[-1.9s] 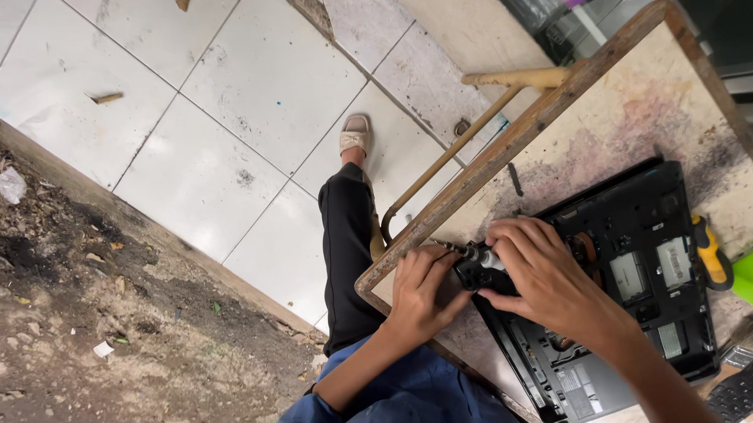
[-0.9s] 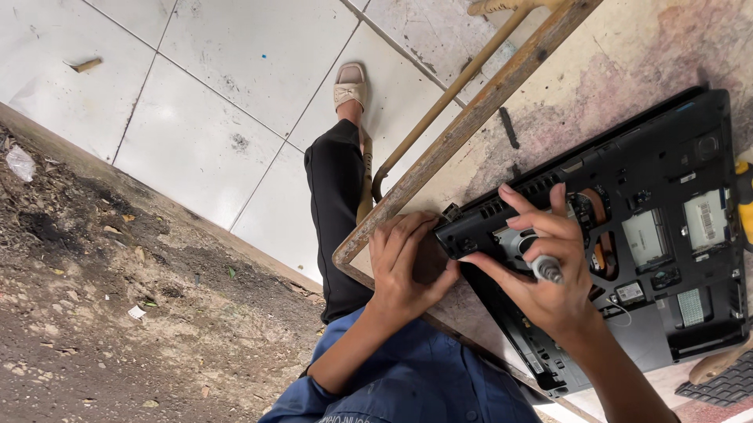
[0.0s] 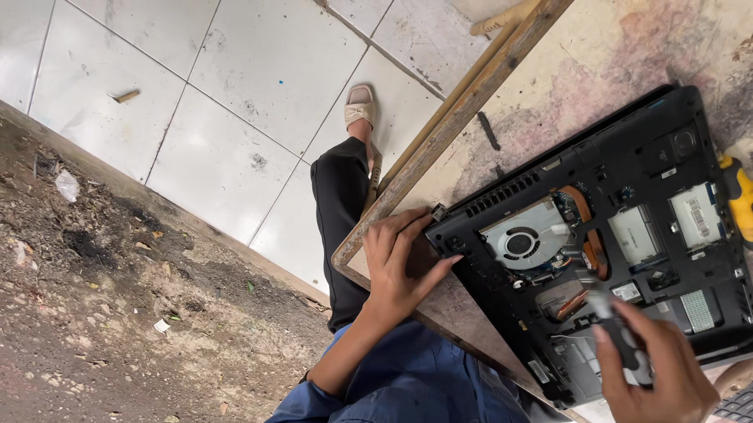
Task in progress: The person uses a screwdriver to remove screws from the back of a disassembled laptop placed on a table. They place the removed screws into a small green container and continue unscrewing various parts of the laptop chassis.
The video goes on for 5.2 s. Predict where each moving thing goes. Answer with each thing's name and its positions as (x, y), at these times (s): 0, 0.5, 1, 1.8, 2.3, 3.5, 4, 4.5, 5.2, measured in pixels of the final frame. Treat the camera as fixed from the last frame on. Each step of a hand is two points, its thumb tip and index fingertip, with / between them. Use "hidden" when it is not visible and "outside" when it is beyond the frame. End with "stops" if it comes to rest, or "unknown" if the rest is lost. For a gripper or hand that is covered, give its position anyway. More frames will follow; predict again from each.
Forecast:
gray and black precision screwdriver: (614, 329) (501, 289) (478, 292) (437, 297) (445, 300) hidden (647, 378) (746, 359) outside
left hand: (460, 257)/(430, 219) (454, 256)/(432, 220) (435, 252)/(423, 217) (438, 262)/(426, 225) (440, 262)/(426, 226) (448, 259)/(430, 233) (458, 263)/(426, 223) (461, 260)/(434, 223) (449, 273)/(420, 244)
right hand: (597, 338)/(620, 305) (512, 334)/(504, 286) (440, 277)/(424, 290) (440, 315)/(442, 325) (456, 322)/(447, 306) (451, 274)/(439, 289) (642, 402)/(645, 365) unknown

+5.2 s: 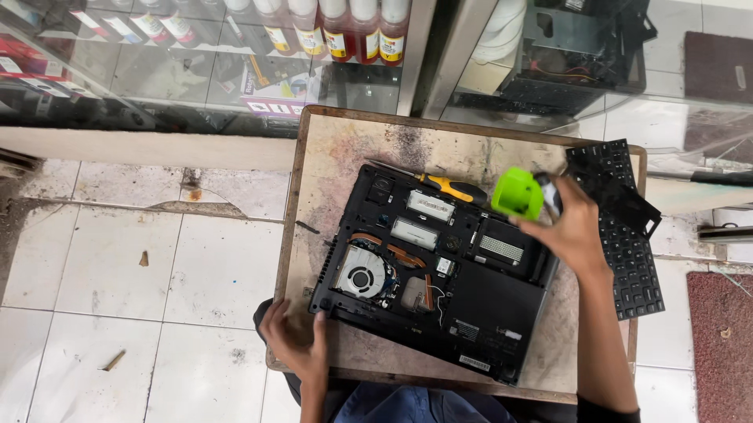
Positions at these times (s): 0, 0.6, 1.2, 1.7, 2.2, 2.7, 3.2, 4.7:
gray and black precision screwdriver: (551, 196) (577, 390) outside outside outside outside outside (635, 199)
small green plastic container: (518, 195) (468, 372) (467, 399) (469, 404) (470, 390) (481, 406) (481, 405) (524, 198)
left hand: (323, 313)/(295, 304) (469, 404)/(447, 340) (461, 421)/(444, 384) outside/(443, 370) (469, 417)/(453, 374) outside/(459, 377) outside/(459, 375) (539, 215)/(531, 183)
right hand: (514, 218)/(536, 176) (535, 415)/(538, 352) outside outside outside outside outside (652, 190)/(624, 190)

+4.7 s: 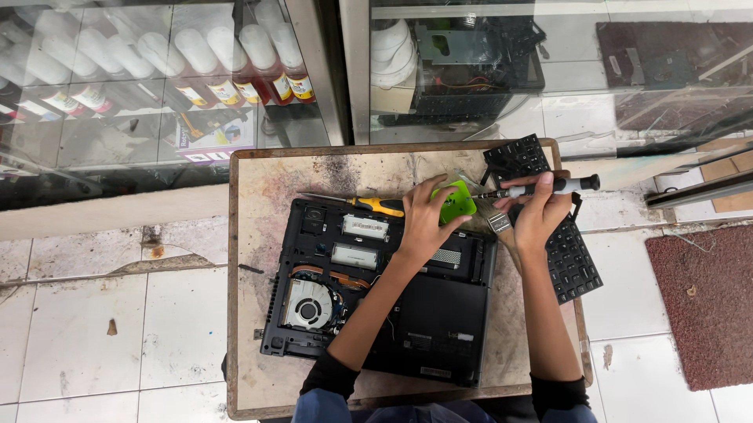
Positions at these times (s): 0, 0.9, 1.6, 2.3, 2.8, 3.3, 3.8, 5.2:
gray and black precision screwdriver: (541, 187) (550, 209) (563, 309) (542, 381) outside outside outside (267, 350)
left hand: (468, 215)/(455, 187) (432, 200)/(442, 196) (443, 271)/(451, 263) (429, 322)/(436, 309) (372, 354)/(379, 342) (374, 365)/(382, 351) (365, 364)/(376, 352) (276, 359)/(248, 353)
right hand: (551, 176)/(532, 180) (578, 199)/(550, 196) (607, 314)/(575, 296) (570, 396)/(544, 364) outside/(455, 417) outside outside/(447, 418) (245, 358)/(253, 349)

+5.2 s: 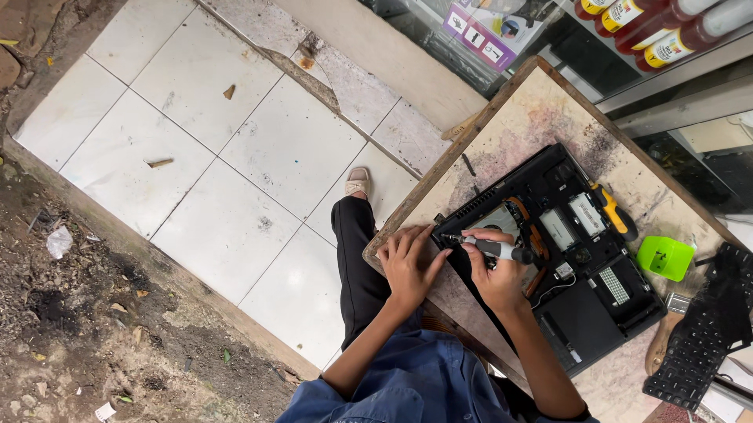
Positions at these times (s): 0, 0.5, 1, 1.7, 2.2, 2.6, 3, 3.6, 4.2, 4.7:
gray and black precision screwdriver: (487, 247) (480, 247) (474, 237) (460, 242) (447, 213) (456, 232) (452, 235) (418, 227) (430, 239) (441, 248)
left hand: (452, 251)/(434, 228) (451, 251)/(433, 228) (451, 252)/(434, 229) (452, 253)/(435, 229) (451, 253)/(433, 230) (446, 238)/(447, 240) (451, 238)/(446, 244) (425, 232)/(416, 239) (441, 240)/(434, 230) (458, 249)/(437, 252)
right hand: (463, 237)/(473, 235) (456, 239)/(465, 238) (451, 240)/(451, 235) (452, 246)/(450, 245) (442, 233)/(446, 230) (429, 237)/(450, 227) (452, 243)/(432, 225) (398, 230)/(408, 217) (430, 204)/(434, 240) (461, 256)/(460, 258)

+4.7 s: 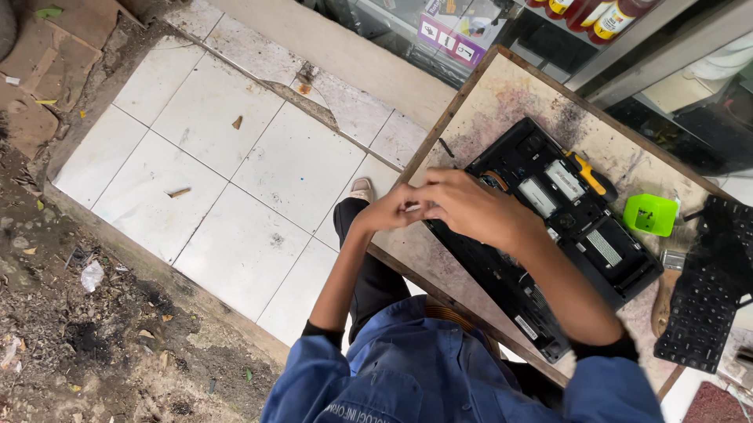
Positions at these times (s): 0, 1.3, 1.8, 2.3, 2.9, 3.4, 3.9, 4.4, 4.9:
left hand: (434, 213)/(415, 217) (396, 211)/(397, 212) (436, 229)/(417, 212) (431, 226)/(416, 220) (429, 230)/(414, 222) (428, 226)/(416, 224) (427, 226)/(415, 221) (431, 226)/(415, 220) (421, 225)/(413, 225)
right hand: (431, 213)/(431, 215) (408, 201)/(409, 210) (428, 204)/(433, 209) (421, 205)/(422, 212) (417, 204)/(418, 212) (415, 213)/(419, 218) (420, 209)/(418, 216) (420, 205)/(420, 213) (414, 211)/(412, 214)

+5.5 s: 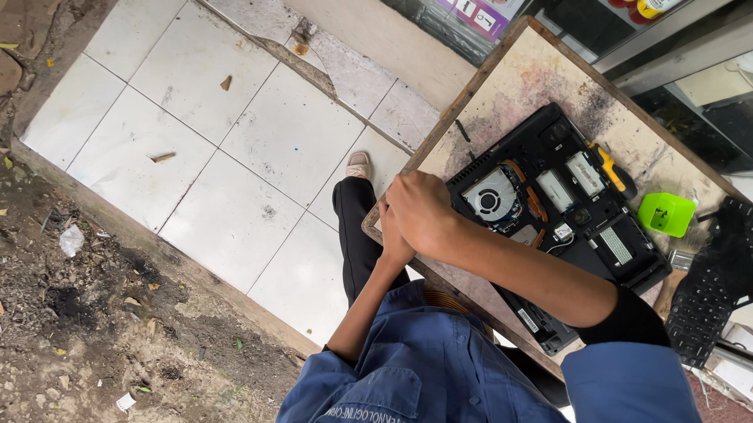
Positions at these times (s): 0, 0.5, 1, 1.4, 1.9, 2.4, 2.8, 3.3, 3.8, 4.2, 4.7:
gray and black precision screwdriver: hidden hidden (458, 213) hidden hidden hidden (505, 221) (548, 299) (634, 391) (645, 368) (574, 233)
black disassembled laptop: (552, 228) (552, 228) (552, 228) (552, 228) (552, 228) (552, 228) (552, 228) (552, 228) (552, 228) (552, 228) (541, 264)
left hand: (424, 216)/(419, 208) (440, 213)/(425, 204) (449, 218)/(430, 197) (437, 209)/(428, 199) (435, 218)/(422, 210) (448, 223)/(429, 200) (448, 223)/(428, 189) (483, 265)/(505, 258) (662, 230)/(672, 228) (541, 206)/(531, 189) (461, 259)/(440, 236)
right hand: (417, 206)/(414, 213) (433, 208)/(436, 218) (463, 215)/(469, 212) (445, 215)/(441, 230) (418, 200)/(421, 208) (467, 186)/(477, 200) (514, 222)/(521, 233) (557, 305)/(564, 323) (649, 405)/(631, 420) (638, 373)/(630, 380) (576, 251)/(578, 235)

